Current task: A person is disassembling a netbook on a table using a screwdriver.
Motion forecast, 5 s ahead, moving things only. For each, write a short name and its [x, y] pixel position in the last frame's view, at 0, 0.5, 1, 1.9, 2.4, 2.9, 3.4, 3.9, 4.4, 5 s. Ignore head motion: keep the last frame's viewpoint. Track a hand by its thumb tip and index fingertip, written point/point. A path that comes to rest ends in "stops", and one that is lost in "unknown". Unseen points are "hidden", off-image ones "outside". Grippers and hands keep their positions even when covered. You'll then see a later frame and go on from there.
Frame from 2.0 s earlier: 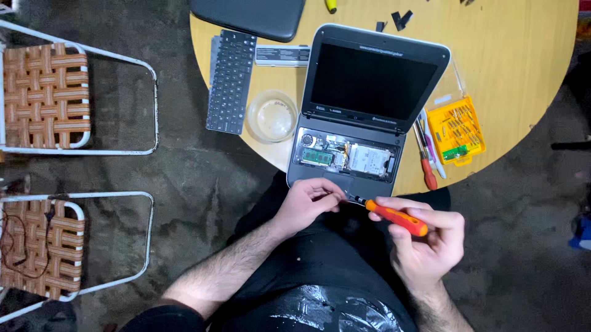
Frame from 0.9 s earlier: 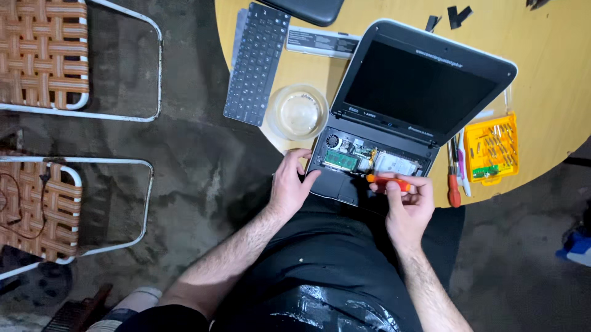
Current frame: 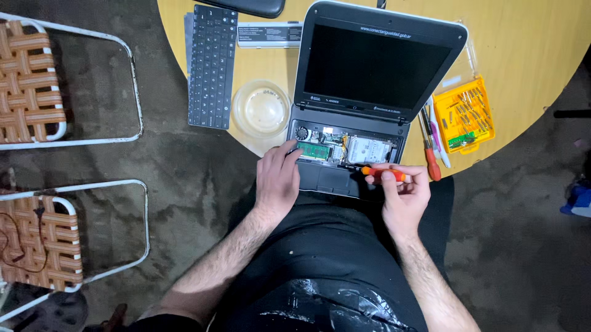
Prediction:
red and orange screwdriver: [379, 173] [350, 152] [318, 125] [324, 124] [313, 128] [310, 126] [302, 123] [303, 127] [295, 128] [302, 126]
left hand: [294, 164]/[302, 152] [290, 161]/[297, 140] [292, 160]/[296, 139] [300, 154]/[295, 124] [302, 151]/[296, 121] [304, 135]/[296, 107] [306, 131]/[301, 104] [302, 128]/[304, 119] [299, 126]/[304, 114] [301, 128]/[304, 120]
right hand: [386, 171]/[394, 167] [348, 153]/[365, 142] [312, 128]/[328, 116] [320, 124]/[338, 113] [306, 131]/[321, 122] [296, 129]/[316, 124] [299, 127]/[303, 120] [295, 130]/[306, 126] [291, 127]/[288, 123] [291, 128]/[293, 112]

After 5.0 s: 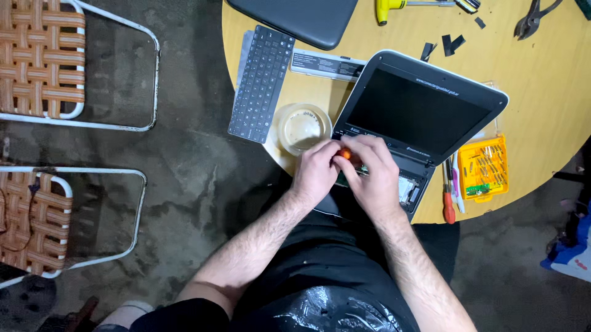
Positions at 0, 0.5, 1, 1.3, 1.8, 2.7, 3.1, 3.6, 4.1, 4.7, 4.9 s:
right hand: [336, 155]/[342, 142] [336, 157]/[342, 153] [338, 154]/[352, 149] [337, 154]/[345, 149] [336, 151]/[341, 139] [332, 156]/[334, 151] [324, 155]/[331, 146] [332, 155]/[334, 147] [338, 154]/[343, 147] [336, 155]/[343, 140] [333, 155]/[339, 147]

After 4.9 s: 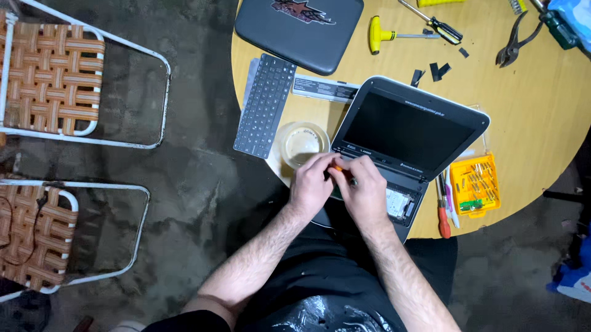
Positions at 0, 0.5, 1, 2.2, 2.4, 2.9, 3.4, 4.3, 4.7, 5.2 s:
red and orange screwdriver: [337, 168] [338, 167] [335, 169] [368, 189] [374, 218] [373, 248] [371, 254] [365, 189] [313, 158] [303, 154]
left hand: [333, 166]/[339, 158] [329, 168]/[337, 160] [328, 171]/[336, 163] [331, 194]/[317, 173] [347, 217]/[349, 209] [358, 236]/[366, 230] [369, 257]/[371, 250] [319, 176]/[269, 130] [311, 176]/[283, 135] [314, 172]/[282, 135]
right hand: [332, 170]/[337, 163] [332, 170]/[342, 163] [329, 174]/[331, 161] [381, 196]/[391, 187] [393, 228]/[400, 221] [378, 265]/[380, 253] [375, 259]/[366, 251] [368, 189]/[381, 170] [309, 162]/[313, 151] [300, 160]/[304, 153]

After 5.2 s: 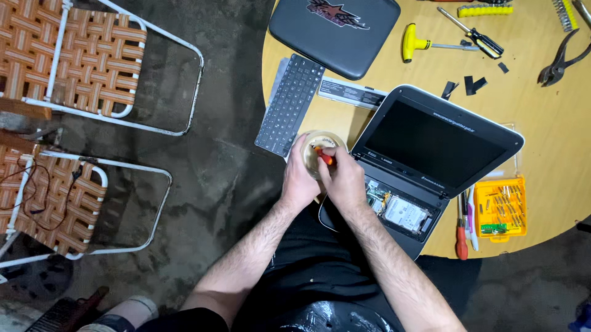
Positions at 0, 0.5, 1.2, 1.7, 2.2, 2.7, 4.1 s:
red and orange screwdriver: [323, 155] [333, 156] [455, 269] [479, 295] [472, 288] [478, 299] outside
clear round plastic container: [322, 154] [323, 154] [329, 165] stops
left hand: [332, 174]/[304, 134] [339, 178]/[304, 129] [409, 269]/[421, 269] [435, 294]/[441, 298] [423, 279]/[425, 289] [432, 301]/[425, 294] [426, 318]/[425, 318]
right hand: [319, 160]/[324, 155] [331, 160]/[338, 152] [482, 274]/[479, 250] [514, 305]/[506, 275] [505, 299]/[508, 271] [510, 311]/[513, 283] outside

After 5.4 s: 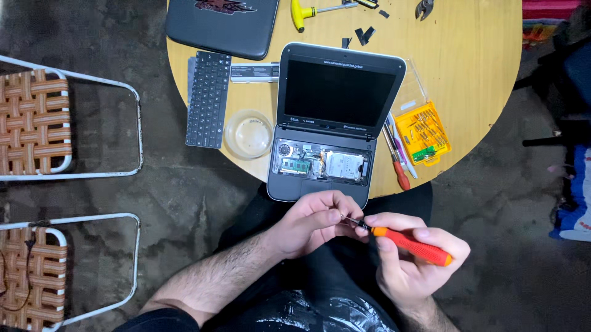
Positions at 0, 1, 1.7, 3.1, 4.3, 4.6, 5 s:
red and orange screwdriver: [403, 241] [397, 236] [411, 195] [381, 188] [376, 191] [371, 186] [371, 187]
left hand: [341, 216]/[344, 219] [342, 214]/[345, 215] [329, 203]/[329, 196] [355, 195]/[358, 183] [369, 193]/[367, 180] [368, 190]/[369, 185] [368, 189]/[369, 185]
right hand: [382, 239]/[422, 238] [375, 230]/[414, 233] [406, 191]/[422, 188] [373, 186]/[382, 183] [371, 188]/[386, 193] [373, 186]/[375, 183] [376, 187]/[376, 184]

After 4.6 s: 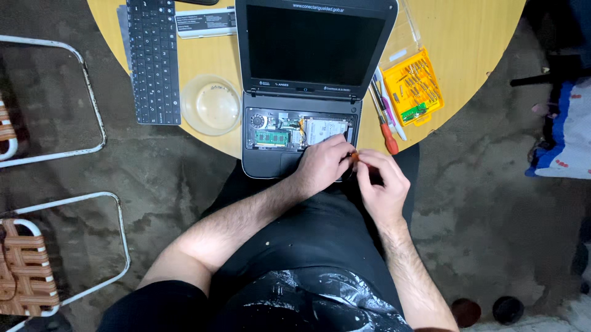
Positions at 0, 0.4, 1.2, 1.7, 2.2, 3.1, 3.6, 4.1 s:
right hand: [357, 160]/[359, 156] [361, 160]/[360, 157] [364, 158]/[370, 157] [358, 156]/[374, 155] [360, 158]/[361, 155] [361, 156]/[372, 153] [360, 158]/[363, 153] [362, 157]/[367, 155]

